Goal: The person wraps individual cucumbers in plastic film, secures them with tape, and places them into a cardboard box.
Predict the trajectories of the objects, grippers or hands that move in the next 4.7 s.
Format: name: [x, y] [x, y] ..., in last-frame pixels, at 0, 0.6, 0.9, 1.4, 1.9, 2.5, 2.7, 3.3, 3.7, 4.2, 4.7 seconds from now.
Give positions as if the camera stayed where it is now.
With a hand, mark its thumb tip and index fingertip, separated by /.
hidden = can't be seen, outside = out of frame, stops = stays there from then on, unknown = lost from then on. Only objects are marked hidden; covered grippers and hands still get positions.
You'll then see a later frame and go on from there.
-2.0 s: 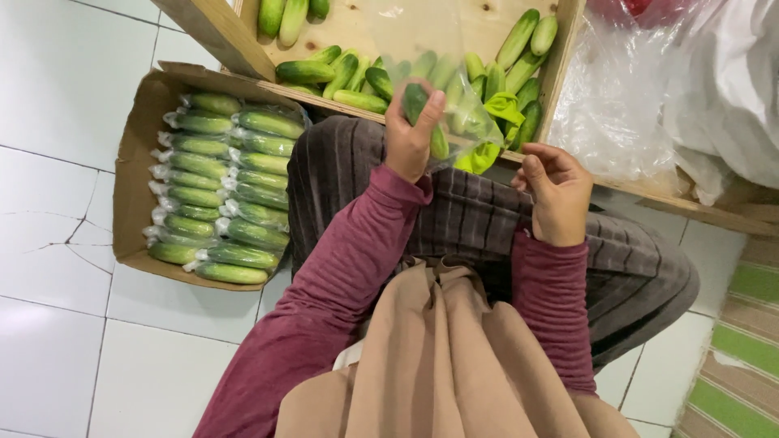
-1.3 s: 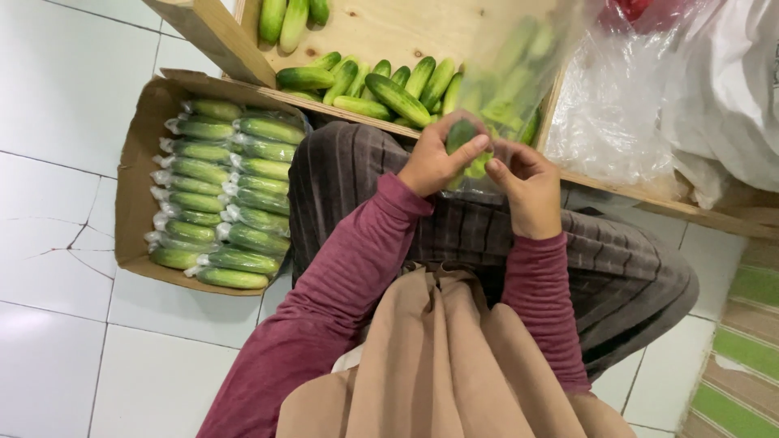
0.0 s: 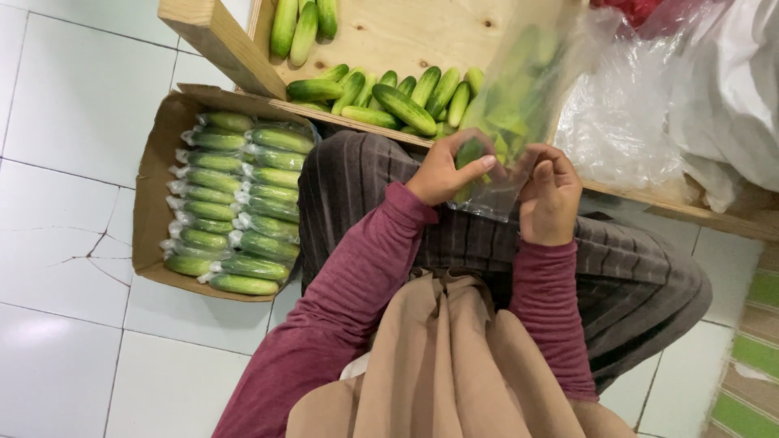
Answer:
dark green cucumber: [469, 164] [485, 182] [480, 170] [482, 173] [467, 150] [462, 154] [472, 164] [476, 169] [479, 179] [474, 149] [478, 146]
clear plastic bag: [511, 116] [534, 150] [529, 125] [532, 129] [487, 97] [480, 103] [508, 109] [518, 116] [520, 130] [509, 105] [504, 104]
left hand: [502, 159]/[502, 153] [515, 192]/[512, 183] [511, 174]/[508, 168] [512, 179]/[511, 169] [486, 125]/[498, 125] [467, 121]/[487, 119] [493, 140]/[506, 125] [506, 156]/[513, 133] [511, 173]/[523, 157] [506, 133]/[513, 112] [506, 137]/[513, 109]
right hand: [545, 156]/[531, 150] [636, 101]/[623, 109] [663, 90]/[628, 83] [607, 98]/[604, 96] [522, 153]/[522, 128] [523, 159]/[520, 143] [514, 155]/[514, 141] [513, 152]/[526, 127] [606, 58]/[609, 50] [518, 156]/[518, 130] [485, 148]/[497, 147]

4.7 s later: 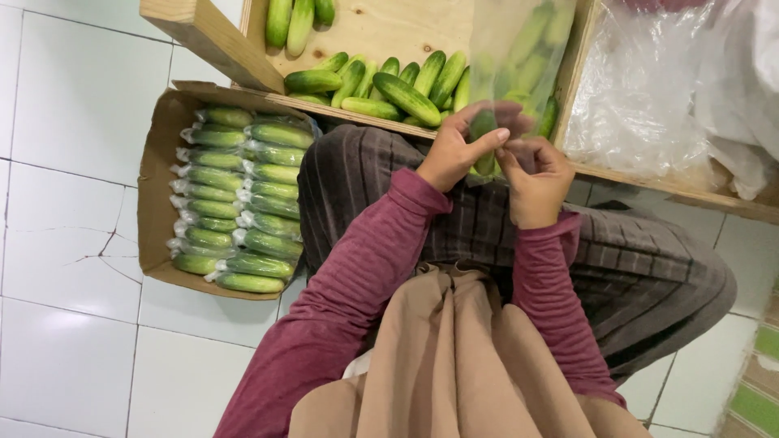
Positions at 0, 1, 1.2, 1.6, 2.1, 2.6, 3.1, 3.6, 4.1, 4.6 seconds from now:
dark green cucumber: [483, 141] [475, 134] [474, 135] [487, 133] [489, 133] [487, 146] [467, 170] [472, 190] [470, 207] [465, 215]
clear plastic bag: [511, 95] [485, 88] [479, 89] [498, 86] [496, 86] [481, 93] [460, 107] [511, 128] [514, 149] [511, 152]
left hand: [514, 131]/[521, 100] [486, 105]/[491, 98] [478, 105]/[486, 100] [488, 121]/[498, 88] [488, 126]/[484, 88] [492, 133]/[492, 91] [478, 115]/[488, 80] [494, 162]/[506, 95] [528, 192]/[538, 130] [504, 190]/[532, 144]
right hand: [491, 142]/[504, 141] [479, 155]/[481, 142] [476, 152]/[470, 143] [494, 154]/[497, 135] [482, 155]/[505, 126] [499, 166]/[507, 147] [484, 185]/[479, 171] [498, 148]/[512, 121] [635, 47]/[623, 56] [496, 176]/[503, 150]

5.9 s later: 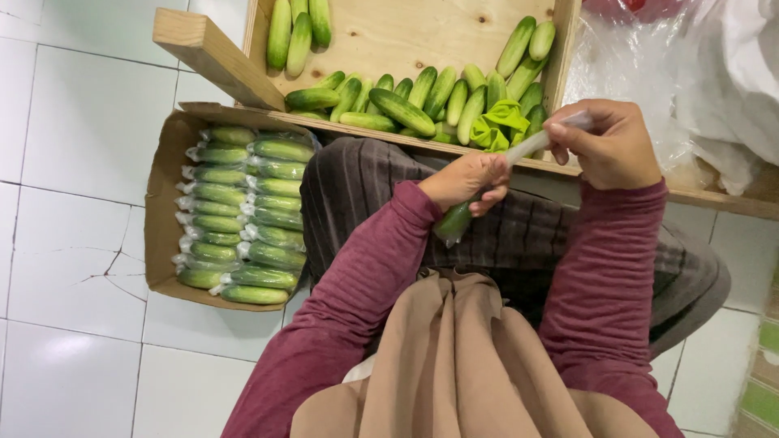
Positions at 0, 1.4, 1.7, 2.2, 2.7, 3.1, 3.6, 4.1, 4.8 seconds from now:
dark green cucumber: [461, 214] [642, 167] [562, 125] [524, 154] [527, 174] [529, 177] [519, 178] [517, 187] [510, 194]
clear plastic bag: [499, 170] [634, 151] [562, 110] [525, 140] [527, 159] [530, 164] [519, 166] [519, 175] [511, 185]
left hand: [506, 159]/[499, 183] [665, 120]/[646, 124] [578, 90]/[569, 88] [526, 126]/[515, 132] [527, 132]/[527, 129] [533, 142]/[530, 135] [520, 152]/[510, 148] [530, 168]/[522, 157] [521, 164]/[519, 156]
right hand: [548, 128]/[545, 126] [555, 116]/[554, 108] [511, 133]/[506, 121] [518, 145]/[523, 146] [527, 145]/[534, 143] [537, 148]/[537, 143] [528, 150]/[527, 141] [531, 151]/[534, 147] [527, 159]/[524, 154]

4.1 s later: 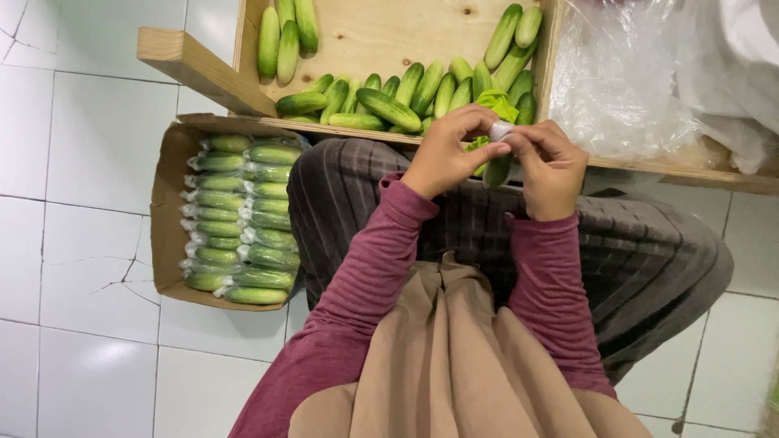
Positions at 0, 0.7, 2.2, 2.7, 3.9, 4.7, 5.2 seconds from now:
dark green cucumber: [497, 167] [492, 174] [467, 199] [474, 198] [254, 148] [244, 159] [244, 161]
clear plastic bag: [498, 155] [492, 165] [471, 191] [476, 191] [243, 146] [233, 159] [237, 160]
left hand: [508, 147]/[500, 135] [500, 144]/[498, 135] [479, 155]/[484, 142] [486, 163]/[498, 139] [208, 162]/[212, 154] [241, 174]/[225, 176] [237, 177]/[227, 173]
right hand: [509, 130]/[512, 125] [505, 138]/[502, 133] [486, 152]/[490, 145] [499, 136]/[496, 148] [243, 167]/[231, 140] [243, 165]/[229, 154] [253, 167]/[237, 158]

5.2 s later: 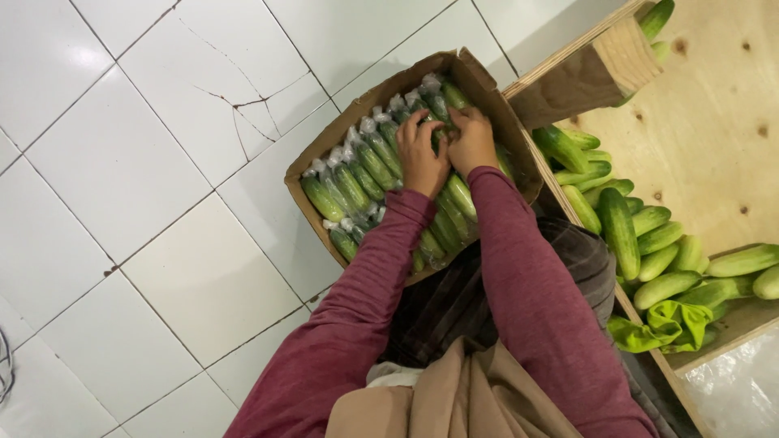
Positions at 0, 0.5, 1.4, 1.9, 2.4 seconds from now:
dark green cucumber: [441, 109] [451, 122] stops
clear plastic bag: [438, 103] [449, 115] stops
green cucumber: [561, 148] [561, 148] [561, 148] [567, 159] [610, 142]
left hand: [443, 137]/[440, 127] [454, 150]/[452, 137] [678, 387]/[679, 369] [579, 179]/[585, 147] [611, 160]/[620, 126]
right hand: [452, 132]/[448, 109] [462, 168]/[474, 137] [636, 329]/[651, 326] [638, 326]/[647, 319] [643, 324]/[650, 320]

